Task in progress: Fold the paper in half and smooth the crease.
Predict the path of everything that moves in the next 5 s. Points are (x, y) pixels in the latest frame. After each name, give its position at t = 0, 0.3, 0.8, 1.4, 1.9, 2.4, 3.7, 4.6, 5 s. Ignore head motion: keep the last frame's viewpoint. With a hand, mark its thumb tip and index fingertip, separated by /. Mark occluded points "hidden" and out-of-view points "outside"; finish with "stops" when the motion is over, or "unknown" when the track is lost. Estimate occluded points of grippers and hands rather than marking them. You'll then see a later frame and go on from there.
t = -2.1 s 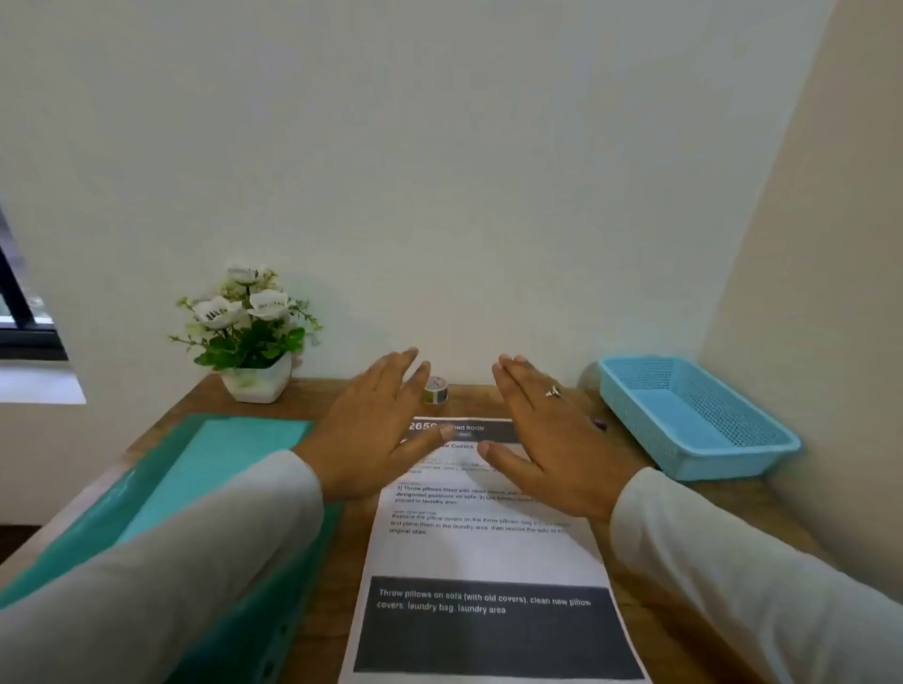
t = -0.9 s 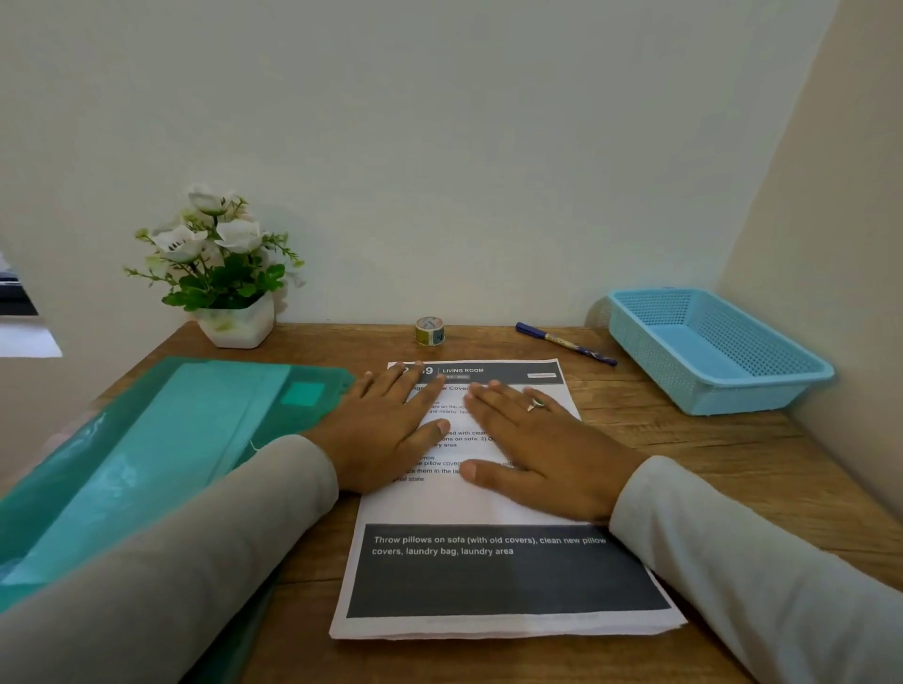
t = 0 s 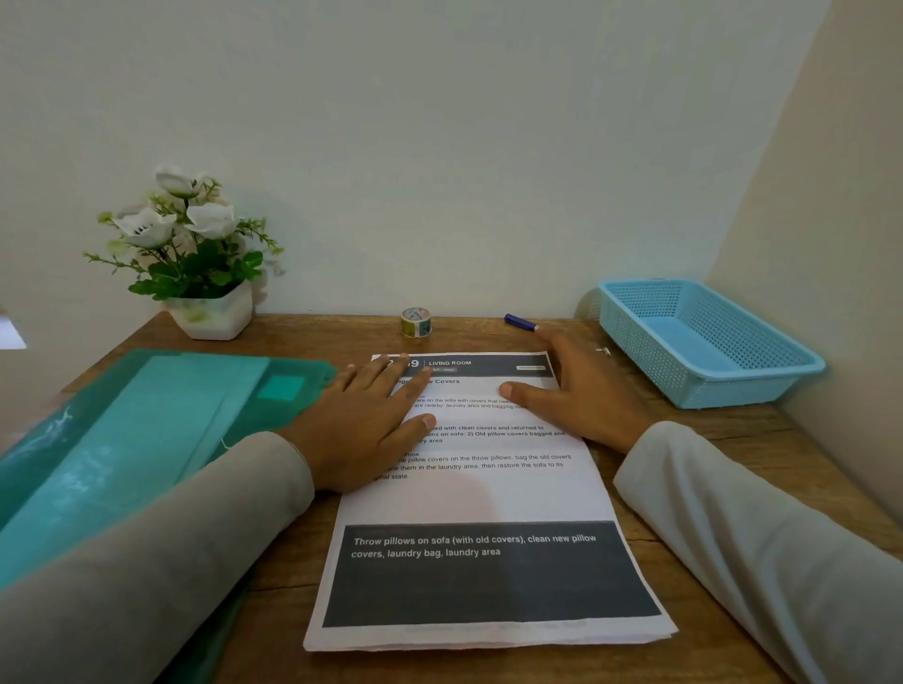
left hand: (433, 416)/(432, 361) (434, 416)/(433, 362) (436, 409)/(395, 300) (436, 389)/(426, 332) (413, 377)/(440, 357) (437, 409)/(447, 378) (417, 410)/(398, 362) (426, 406)/(419, 359) (400, 408)/(387, 359)
right hand: (500, 387)/(531, 333) (520, 376)/(542, 320) (533, 385)/(532, 328) (521, 371)/(524, 335) (523, 366)/(513, 367) (484, 409)/(490, 387) (458, 412)/(492, 368) (490, 406)/(512, 363) (426, 421)/(437, 372)

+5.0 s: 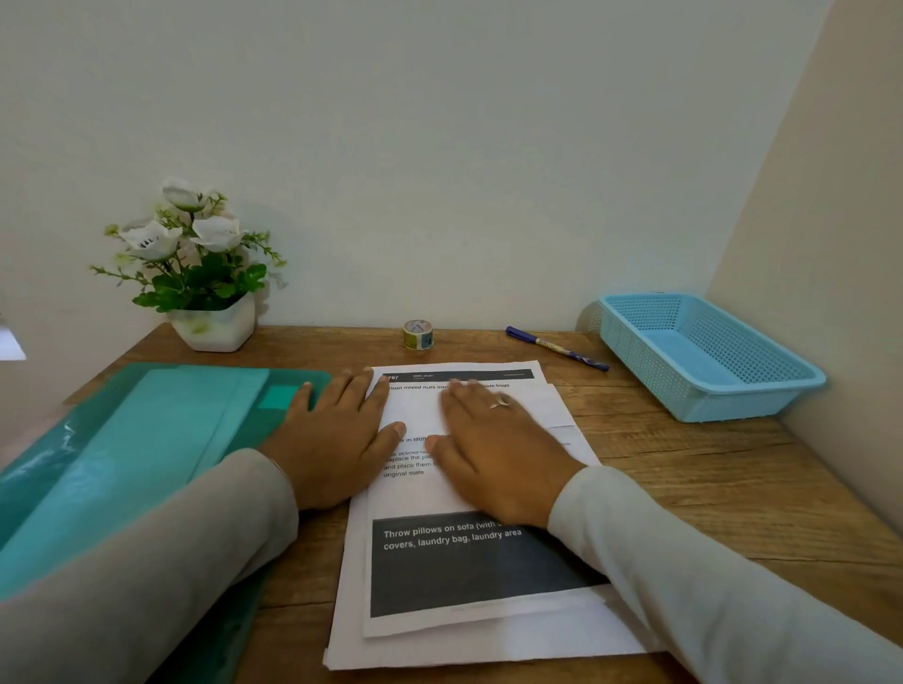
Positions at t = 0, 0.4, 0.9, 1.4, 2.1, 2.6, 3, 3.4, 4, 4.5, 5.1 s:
printed paper sheet with dark bands: (473, 494) (480, 495) (490, 491) (491, 491) (479, 444) (481, 453) (461, 457) (451, 457) (472, 454) (460, 461) (482, 448)
left hand: (403, 421)/(390, 371) (403, 423)/(389, 373) (416, 433)/(409, 385) (416, 435)/(407, 391) (404, 390)/(405, 377) (431, 418)/(432, 414) (433, 426)/(439, 389) (427, 434)/(407, 380) (441, 434)/(437, 389) (429, 438)/(413, 379) (434, 436)/(412, 384)
right hand: (430, 434)/(440, 385) (478, 423)/(489, 373) (514, 432)/(523, 375) (519, 433)/(523, 362) (556, 382)/(544, 372) (519, 435)/(520, 398) (475, 426)/(483, 401) (451, 424)/(467, 399) (499, 408)/(517, 403) (432, 436)/(430, 392) (523, 413)/(539, 369)

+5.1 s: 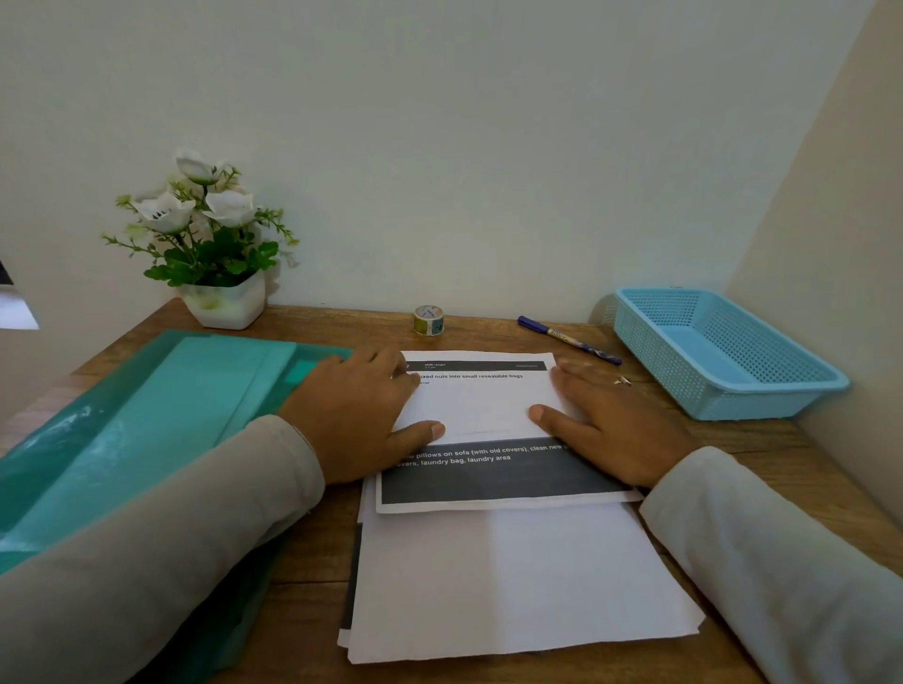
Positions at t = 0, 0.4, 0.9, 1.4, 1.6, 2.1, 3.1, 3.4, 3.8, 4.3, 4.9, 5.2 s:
printed paper sheet with dark bands: (491, 437) (490, 438) (492, 441) (485, 416) (488, 398) (491, 405) (466, 409) (462, 408) (466, 410) (482, 413) (469, 414) (465, 412)
left hand: (444, 422)/(422, 369) (443, 427)/(431, 381) (443, 418)/(444, 350) (436, 372)/(440, 353) (443, 375)/(445, 360) (465, 427)/(453, 413) (447, 424)/(432, 366) (449, 423)/(432, 364) (459, 424)/(432, 366) (480, 421)/(460, 367) (439, 427)/(418, 369) (441, 426)/(417, 368)
right hand: (534, 404)/(551, 360) (532, 429)/(541, 360) (539, 424)/(547, 348) (574, 373)/(570, 342) (580, 365)/(576, 351) (565, 406)/(550, 381) (475, 421)/(482, 370) (473, 422)/(470, 372) (484, 415)/(491, 368) (510, 403)/(516, 359) (486, 412)/(486, 365) (470, 420)/(461, 370)

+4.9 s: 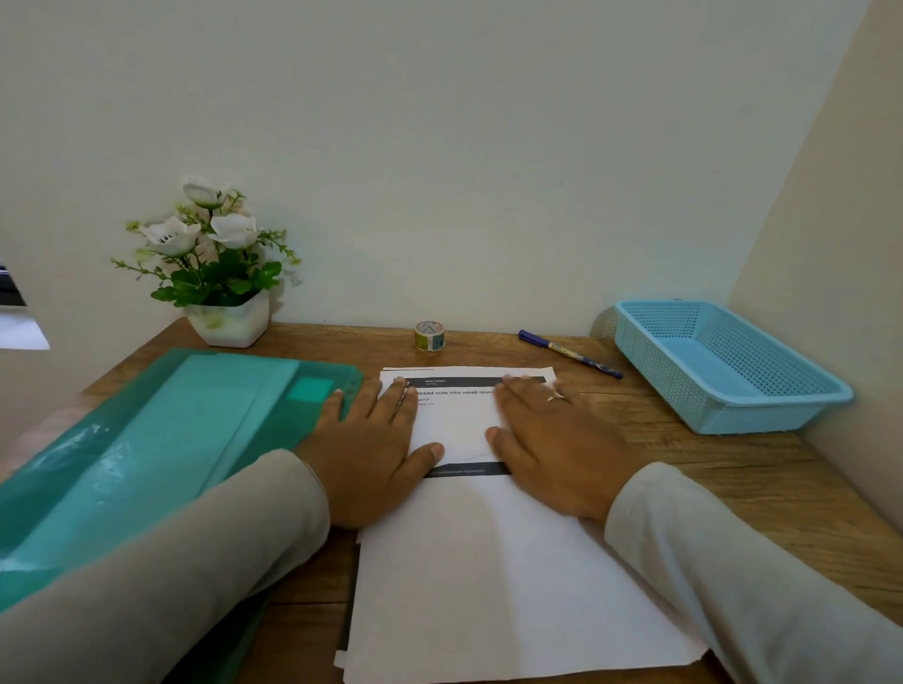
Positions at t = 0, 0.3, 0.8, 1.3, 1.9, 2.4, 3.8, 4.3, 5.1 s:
printed paper sheet with dark bands: (468, 429) (464, 427) (479, 425) (479, 424) (473, 391) (471, 366) (501, 308) (485, 325) (458, 289)
left hand: (438, 443)/(418, 385) (440, 442)/(417, 384) (448, 446)/(411, 403) (445, 446)/(425, 406) (447, 337)/(451, 333) (443, 302)/(439, 302) (484, 284)/(482, 270) (474, 235)/(469, 217) (444, 164)/(446, 179)
right hand: (486, 427)/(486, 379) (470, 436)/(461, 385) (533, 410)/(535, 371) (531, 410)/(534, 370) (476, 345)/(470, 351) (497, 330)/(500, 353) (559, 232)/(532, 241) (524, 243)/(512, 276) (504, 268)/(496, 299)

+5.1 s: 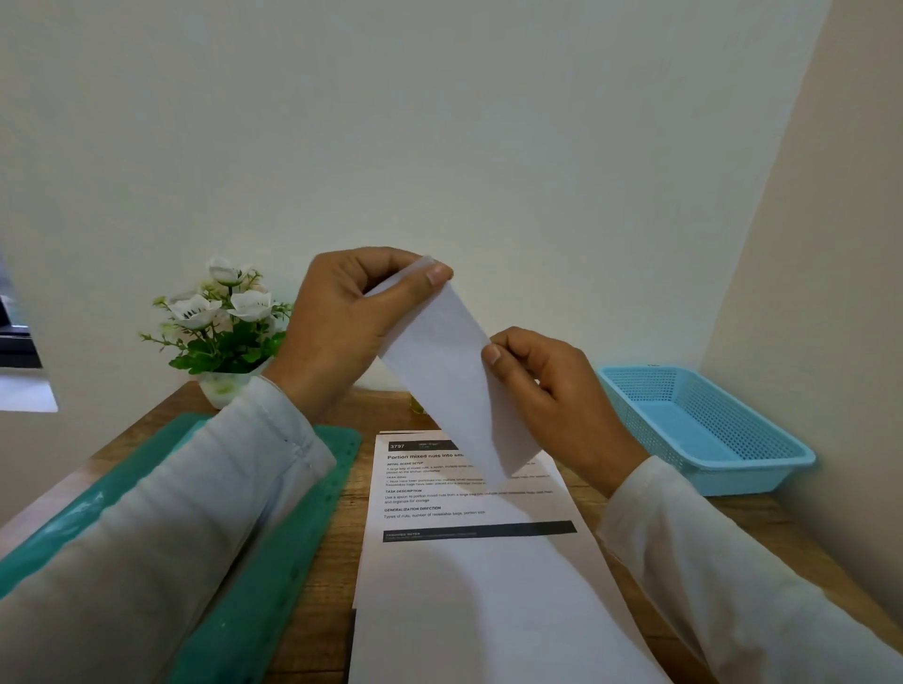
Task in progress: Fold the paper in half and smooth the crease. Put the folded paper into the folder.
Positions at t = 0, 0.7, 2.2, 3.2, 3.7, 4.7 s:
printed paper sheet with dark bands: (451, 369) (449, 415) (461, 473) stops
translucent green plastic folder: (167, 544) (167, 544) (167, 544) (91, 623) (102, 634) (98, 631)
left hand: (440, 267)/(441, 276) (385, 360)/(386, 364) (305, 436)/(289, 433) outside outside/(62, 667) (40, 605)/(64, 597)
right hand: (492, 348)/(485, 374) (531, 402)/(525, 419) (458, 419)/(473, 419) (120, 631)/(133, 635) outside/(93, 662) outside/(79, 634)

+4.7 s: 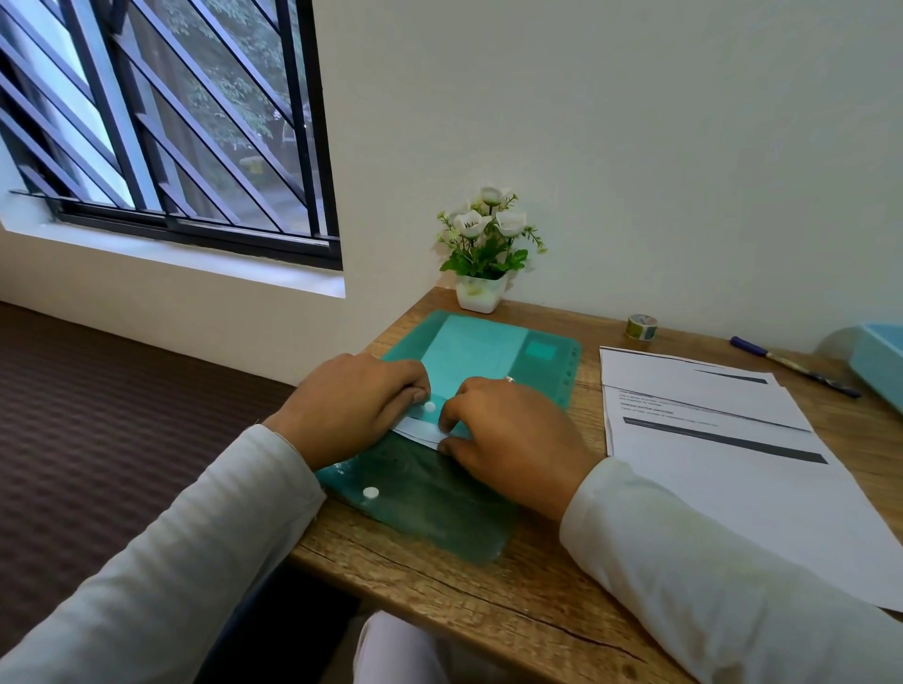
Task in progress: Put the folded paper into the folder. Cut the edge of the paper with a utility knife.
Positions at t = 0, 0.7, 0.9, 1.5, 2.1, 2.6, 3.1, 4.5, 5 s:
translucent green plastic folder: (459, 412) (451, 414) (450, 412) (456, 411) (463, 411) (473, 382) stops
long white envelope: (460, 378) (446, 396) (455, 400) (432, 402) (599, 200) (709, 249) (672, 317) (627, 347) (625, 345)
left hand: (422, 390)/(424, 393) (413, 419)/(428, 417) (417, 426)/(428, 424) unknown
right hand: (431, 428)/(437, 415) (438, 409)/(442, 406) (454, 465)/(461, 453) (458, 455)/(441, 425) (657, 205)/(632, 180) (738, 273)/(731, 250) (776, 316)/(728, 325) (724, 360)/(713, 343) (744, 375)/(746, 348)

